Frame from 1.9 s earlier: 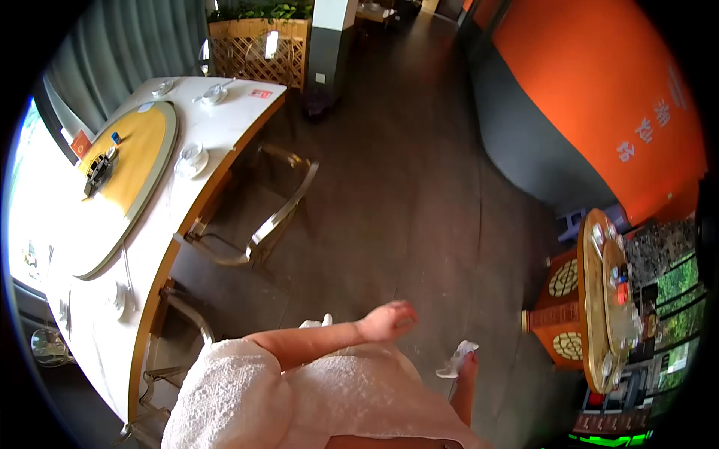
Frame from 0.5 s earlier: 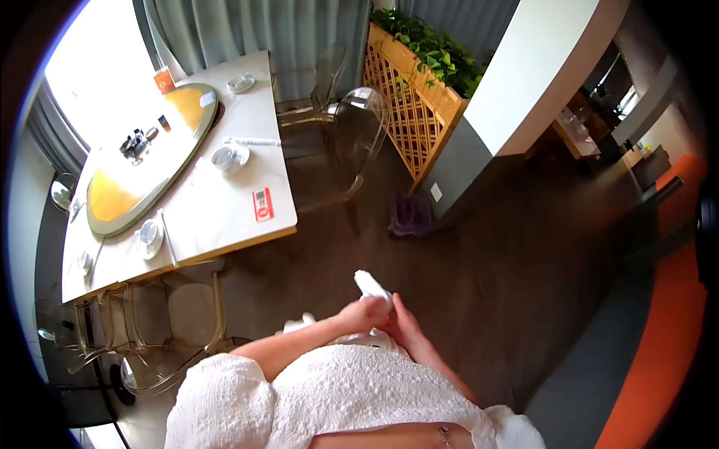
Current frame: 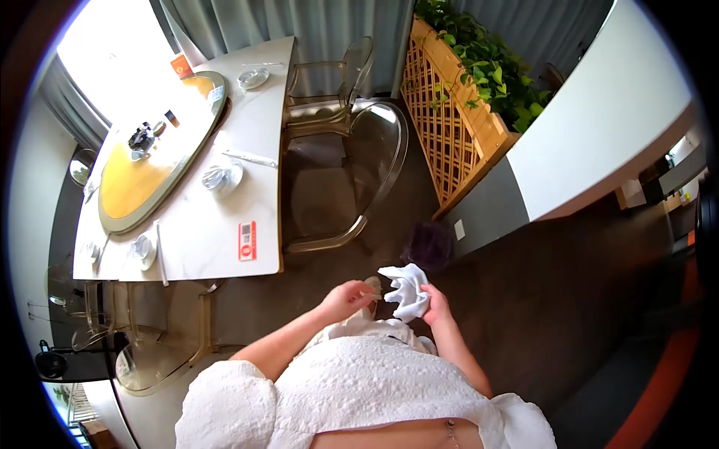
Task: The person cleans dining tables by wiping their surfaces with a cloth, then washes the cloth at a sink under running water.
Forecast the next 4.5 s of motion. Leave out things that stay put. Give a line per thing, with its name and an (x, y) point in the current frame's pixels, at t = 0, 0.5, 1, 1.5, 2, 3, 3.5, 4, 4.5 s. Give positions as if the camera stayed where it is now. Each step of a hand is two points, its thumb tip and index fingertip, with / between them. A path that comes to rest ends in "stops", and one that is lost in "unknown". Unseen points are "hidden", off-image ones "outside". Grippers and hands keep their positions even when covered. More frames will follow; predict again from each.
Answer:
white cleaning cloth: (406, 291) (452, 161) (381, 87) (364, 76) (252, 118) (268, 80) (267, 86) (277, 67) (275, 65)
left hand: (370, 298)/(371, 291) (358, 207)/(357, 207) (398, 112)/(385, 112) (400, 110)/(384, 114) (356, 108)/(349, 113) (353, 70)/(349, 74) (346, 58)/(342, 61) (348, 48)/(343, 53) (303, 33)/(299, 36)
right hand: (422, 284)/(415, 279) (464, 149)/(458, 147) (388, 74)/(381, 77) (366, 67)/(356, 69) (260, 122)/(250, 121) (277, 82)/(269, 81) (279, 84)/(272, 86) (286, 66)/(279, 67) (282, 67)/(273, 68)

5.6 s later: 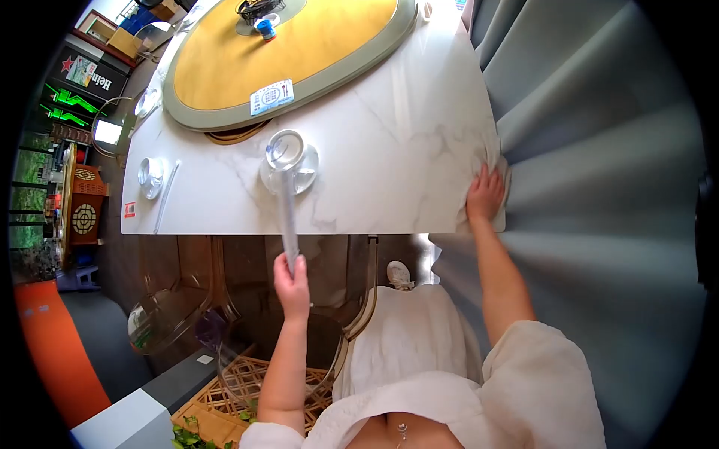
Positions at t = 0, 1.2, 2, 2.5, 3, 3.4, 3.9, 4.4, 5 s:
white cleaning cloth: (485, 180) (433, 42) (465, 48) (485, 176) (361, 168) (451, 69) (378, 91) (358, 139) (235, 159)
wrapped pair of chopsticks: (288, 219) (358, 180) (364, 198) (332, 251) (282, 275) (265, 216) (267, 211) (265, 216) (265, 313)
left hand: (299, 259)/(295, 255) (365, 202)/(362, 211) (370, 219)/(368, 228) (340, 281)/(337, 290) (292, 277)/(308, 286) (269, 203)/(272, 203) (266, 197)/(276, 195) (262, 203)/(272, 203) (263, 311)/(274, 304)
right hand: (476, 179)/(486, 165) (411, 44)/(412, 36) (456, 48)/(466, 44) (469, 179)/(482, 166) (353, 196)/(350, 174) (440, 71)/(452, 63) (347, 98)/(351, 85) (348, 163)/(339, 147) (230, 177)/(231, 159)

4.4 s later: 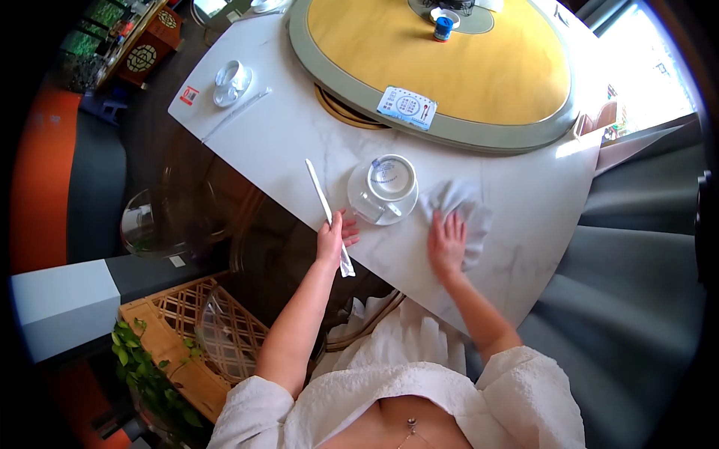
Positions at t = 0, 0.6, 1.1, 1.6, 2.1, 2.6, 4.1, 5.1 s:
white cleaning cloth: (458, 219) (333, 139) (380, 267) (449, 174) (517, 211) (551, 175) (583, 170) (560, 235)
wrapped pair of chopsticks: (329, 217) (277, 301) (305, 279) (392, 280) (428, 214) (418, 218) stops
left hand: (338, 212)/(344, 211) (281, 306)/(292, 301) (302, 312)/(302, 306) (374, 307)/(371, 297) (423, 248)/(419, 226) (438, 259)/(431, 234) (441, 250)/(434, 225) (436, 254)/(431, 231)
right hand: (435, 231)/(438, 213) (317, 151)/(329, 135) (370, 288)/(364, 280) (431, 194)/(428, 172) (514, 223)/(525, 210) (547, 176)/(558, 172) (576, 162)/(584, 155) (564, 227)/(574, 224)

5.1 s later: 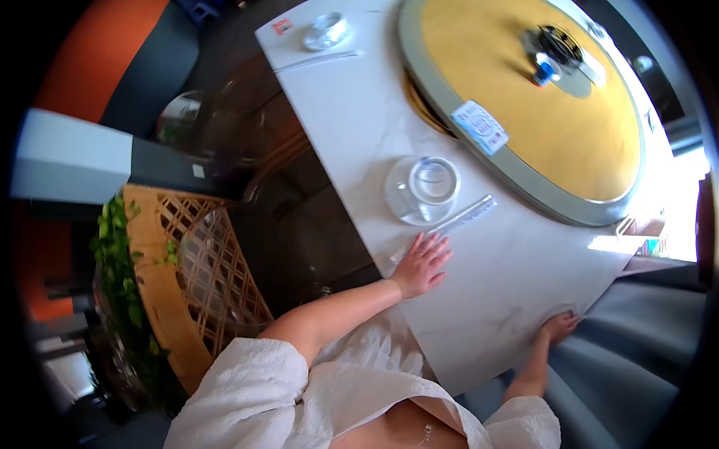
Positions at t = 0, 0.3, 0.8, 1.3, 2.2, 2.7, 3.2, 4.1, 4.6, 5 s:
white cleaning cloth: (561, 318) (501, 350) (431, 325) (409, 301) (199, 154) (173, 124) (177, 122) (177, 50) (151, 48) (157, 44)
left hand: (444, 275)/(450, 250) (371, 334)/(383, 314) (192, 291)/(174, 274) (162, 247)/(151, 235) (150, 120)/(147, 117) (167, 104)/(169, 97) (166, 101)/(170, 95) (181, 69)/(186, 70) (146, 55)/(150, 52) (149, 46)/(152, 45)
right hand: (568, 313)/(578, 313) (508, 348)/(517, 353) (430, 319)/(446, 317) (393, 300)/(410, 293) (202, 143)/(203, 135) (177, 110)/(178, 111) (180, 106)/(180, 111) (185, 37)/(187, 40) (149, 41)/(149, 45) (160, 37)/(161, 44)

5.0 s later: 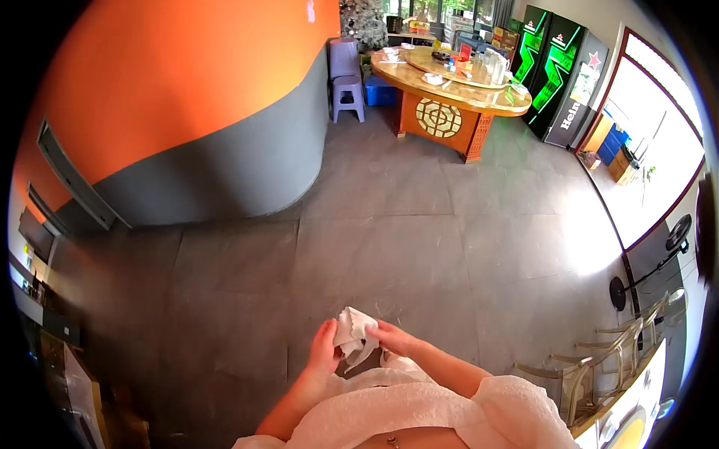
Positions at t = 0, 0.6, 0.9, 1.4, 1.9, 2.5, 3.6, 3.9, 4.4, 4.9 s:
white cleaning cloth: (355, 333) (386, 169) (422, 123) (453, 112) (460, 93) (469, 90) (506, 96) (478, 93) (519, 102) (491, 93)
left hand: (330, 319)/(338, 319) (353, 157)/(355, 164) (408, 108)/(407, 112) (434, 90)/(435, 93) (455, 89)/(458, 90) (451, 86)/(452, 86) (451, 93)/(449, 93) stops
right hand: (371, 317)/(357, 321) (404, 156)/(399, 161) (437, 119)/(431, 125) (456, 107)/(455, 113) (472, 97)/(471, 98) (459, 90)/(459, 85) (505, 94)/(508, 93) (476, 93)/(474, 90) (519, 99)/(523, 100) (489, 94)/(486, 91)

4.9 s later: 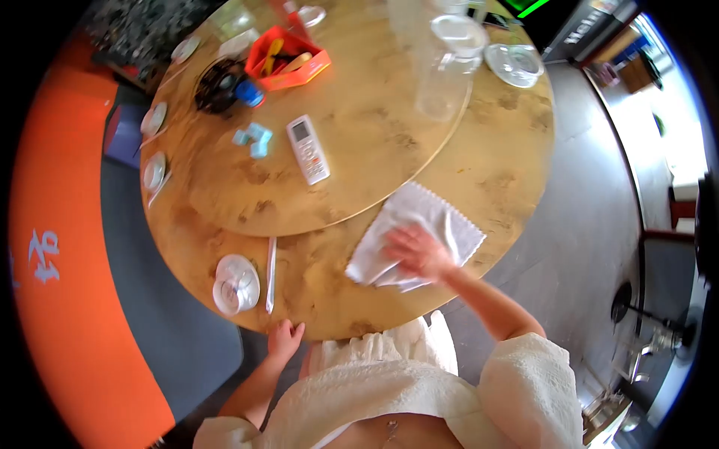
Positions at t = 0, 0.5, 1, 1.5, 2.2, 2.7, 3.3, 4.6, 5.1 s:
white cleaning cloth: (413, 240) (452, 206) (348, 312) (462, 235) (532, 141) (381, 306) (236, 403) (204, 237) hidden
left hand: (303, 326)/(291, 332) (300, 326)/(290, 332) (293, 327)/(290, 330) (332, 324)/(324, 325) (404, 296)/(384, 297) (350, 349)/(345, 346) (232, 402)/(229, 391) (154, 286)/(156, 283) (149, 269)/(151, 267)
right hand: (403, 264)/(391, 248) (419, 202)/(423, 180) (353, 332)/(343, 319) (446, 229)/(453, 205) (532, 146)/(540, 133) (377, 329)/(362, 320) (230, 401)/(224, 388) (200, 238)/(207, 231) unknown

